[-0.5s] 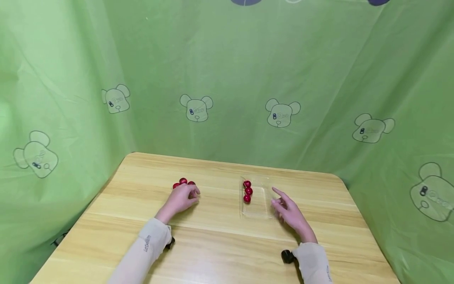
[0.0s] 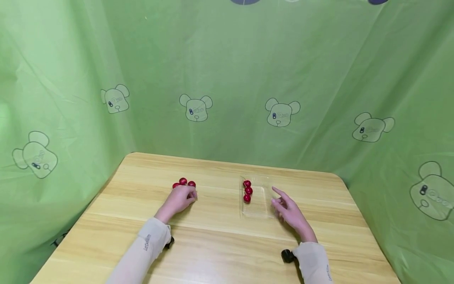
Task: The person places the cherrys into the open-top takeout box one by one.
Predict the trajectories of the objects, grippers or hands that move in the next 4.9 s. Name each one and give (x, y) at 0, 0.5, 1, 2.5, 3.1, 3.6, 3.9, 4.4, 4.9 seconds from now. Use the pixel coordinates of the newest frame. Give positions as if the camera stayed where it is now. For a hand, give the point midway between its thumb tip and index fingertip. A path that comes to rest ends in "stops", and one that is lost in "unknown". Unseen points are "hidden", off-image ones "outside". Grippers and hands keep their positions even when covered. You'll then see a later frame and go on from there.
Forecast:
red cherry with stem: hidden (189, 204) (199, 202) (205, 198) (214, 198) (218, 197) (221, 197) (229, 197) (241, 200)
left hand: (208, 198) (210, 195) (212, 191) (217, 189) (222, 189) (224, 189) (227, 189) (233, 189) (245, 191)

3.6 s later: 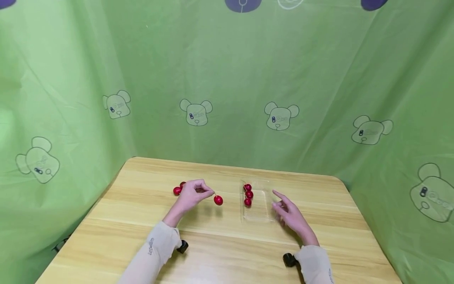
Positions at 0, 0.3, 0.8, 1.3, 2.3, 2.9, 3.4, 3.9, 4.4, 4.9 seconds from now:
red cherry with stem: (219, 200) (222, 200) (229, 201) (241, 203) (248, 206) (248, 208) stops
left hand: (224, 192) (227, 192) (234, 193) (246, 195) (254, 200) stops

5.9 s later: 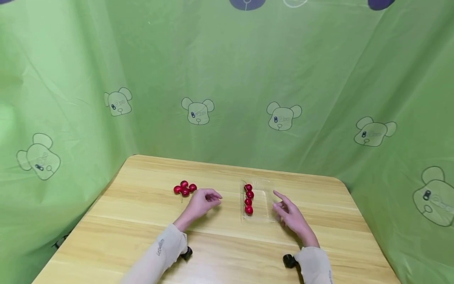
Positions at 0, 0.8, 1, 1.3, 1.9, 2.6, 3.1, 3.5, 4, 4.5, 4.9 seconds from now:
left hand: (232, 199) (207, 195) (208, 195) (208, 196) (205, 194) (204, 192) (206, 187) (204, 186) (199, 186) (200, 188) (202, 188)

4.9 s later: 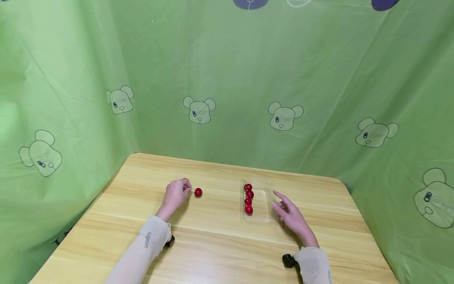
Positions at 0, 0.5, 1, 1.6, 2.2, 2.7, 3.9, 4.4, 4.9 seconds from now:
red cherry with stem: (198, 192) (204, 190) (211, 190) (222, 189) (233, 186) (241, 184) (251, 185) stops
left hand: (203, 187) (208, 186) (214, 186) (225, 185) (236, 181) (243, 180) (256, 181) stops

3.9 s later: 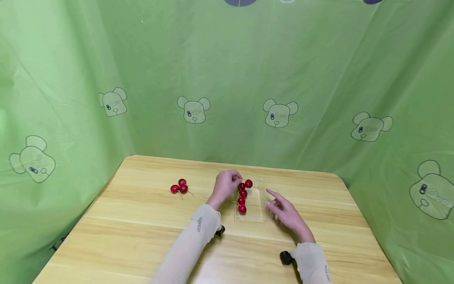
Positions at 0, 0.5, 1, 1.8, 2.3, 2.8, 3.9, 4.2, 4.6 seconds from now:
left hand: (252, 179) (254, 181) (255, 181) (255, 181) (255, 182) (255, 182) (252, 180) (247, 177) (229, 177)

